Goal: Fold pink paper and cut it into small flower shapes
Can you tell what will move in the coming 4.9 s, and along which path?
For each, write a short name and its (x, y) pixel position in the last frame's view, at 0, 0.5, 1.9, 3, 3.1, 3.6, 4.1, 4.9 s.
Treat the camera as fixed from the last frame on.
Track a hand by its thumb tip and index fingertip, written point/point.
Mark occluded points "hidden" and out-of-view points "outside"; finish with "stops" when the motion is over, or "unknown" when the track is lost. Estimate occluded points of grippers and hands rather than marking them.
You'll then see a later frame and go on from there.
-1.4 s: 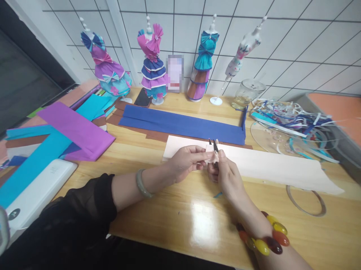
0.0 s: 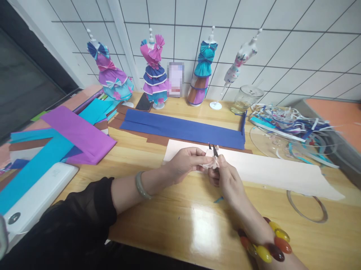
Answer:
right hand: (219, 156)/(217, 176) (220, 156)/(218, 176) (220, 156)/(218, 176) (221, 157)/(220, 179) (220, 157)/(220, 179) (221, 157)/(220, 179) (219, 159)/(219, 180) (220, 160)/(221, 184)

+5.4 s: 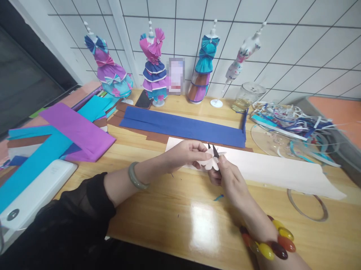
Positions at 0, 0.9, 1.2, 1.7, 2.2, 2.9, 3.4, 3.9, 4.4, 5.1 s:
small pale pink paper flower: (210, 160) (210, 162) (208, 163) (208, 163) (206, 163) (204, 162) (204, 161) (202, 159) (204, 151) (205, 151)
right hand: (220, 155)/(219, 176) (219, 156)/(219, 178) (218, 157)/(218, 179) (217, 158)/(219, 180) (217, 158)/(217, 177) (217, 157)/(216, 177) (217, 157)/(215, 177) (216, 157)/(213, 175) (220, 154)/(212, 170) (218, 154)/(211, 171)

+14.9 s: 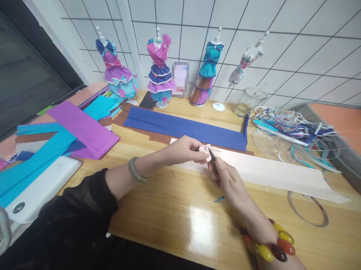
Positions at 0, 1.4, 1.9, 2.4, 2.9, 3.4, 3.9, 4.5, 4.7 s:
left hand: (211, 158)/(209, 160) (210, 152)/(209, 160) (207, 154)/(203, 151) (209, 154)/(204, 144) (209, 154)/(204, 143) (211, 156)/(205, 149) (213, 157)/(208, 157) stops

